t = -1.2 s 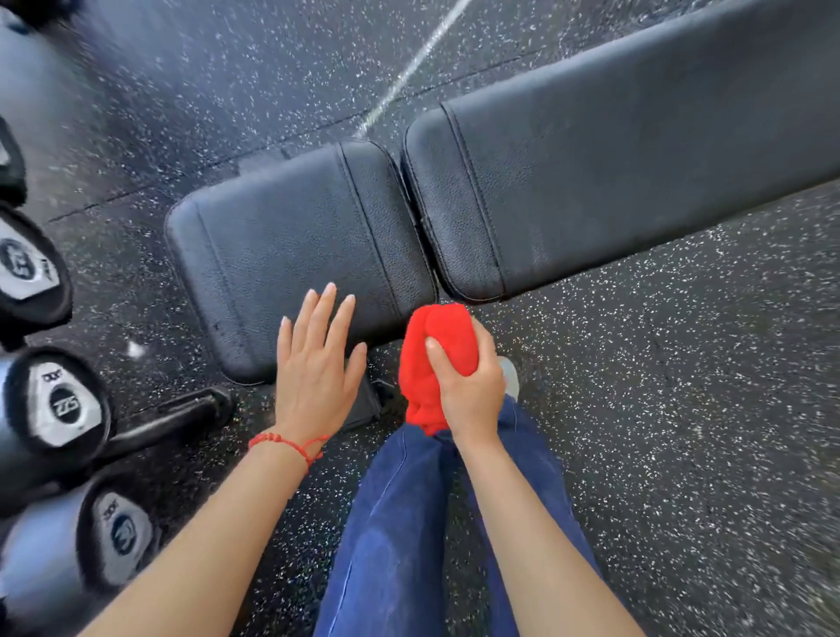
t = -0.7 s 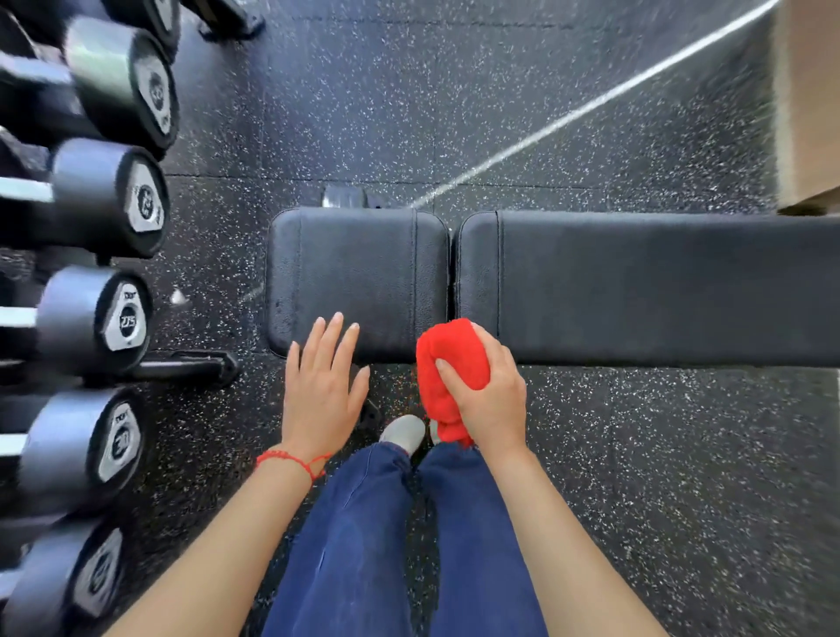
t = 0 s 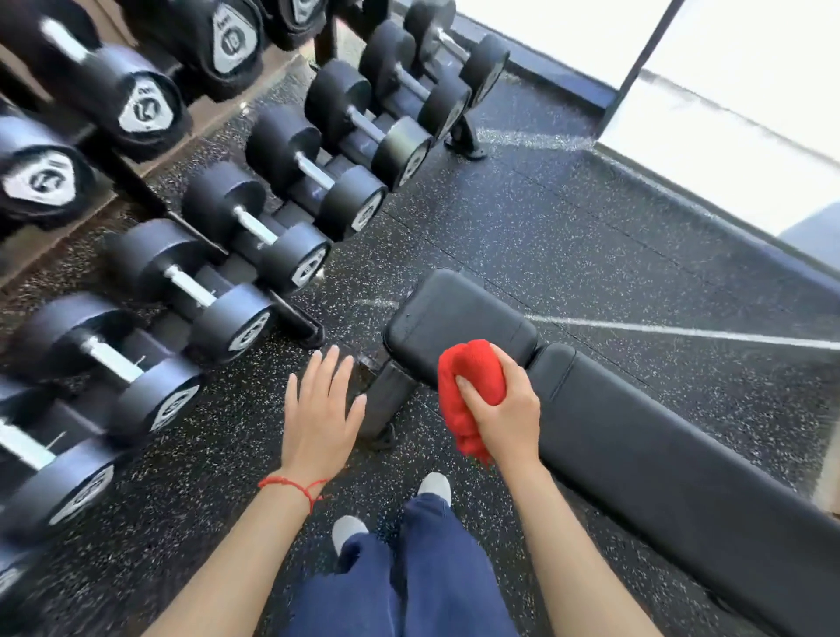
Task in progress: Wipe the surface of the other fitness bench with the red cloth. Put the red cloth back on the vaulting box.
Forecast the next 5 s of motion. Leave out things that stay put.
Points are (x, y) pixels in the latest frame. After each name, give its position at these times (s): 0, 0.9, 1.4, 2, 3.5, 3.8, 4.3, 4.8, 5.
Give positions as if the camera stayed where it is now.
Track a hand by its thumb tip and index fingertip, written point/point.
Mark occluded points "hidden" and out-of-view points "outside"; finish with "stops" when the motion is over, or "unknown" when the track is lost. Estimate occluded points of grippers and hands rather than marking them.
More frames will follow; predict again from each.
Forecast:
red cloth: (469, 390) (110, 507) outside outside outside outside outside outside outside
left hand: (362, 395)/(347, 368) outside outside outside outside outside outside outside outside
right hand: (457, 379)/(485, 344) (78, 511)/(74, 447) outside outside outside outside outside outside outside

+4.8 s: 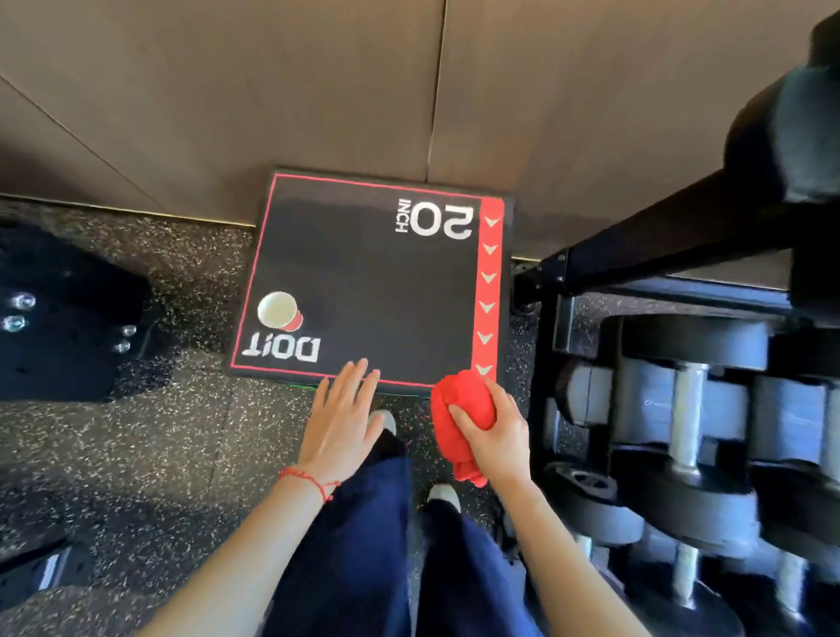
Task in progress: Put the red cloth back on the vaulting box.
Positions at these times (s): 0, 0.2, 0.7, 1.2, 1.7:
red cloth: (462, 418) (443, 379) (440, 341) stops
left hand: (376, 414)/(370, 373) (366, 363)/(361, 329) (378, 348)/(375, 319) (387, 346)/(384, 324) (386, 342)/(383, 320)
right hand: (451, 405)/(474, 373) (435, 366)/(459, 341) (433, 331)/(454, 314) stops

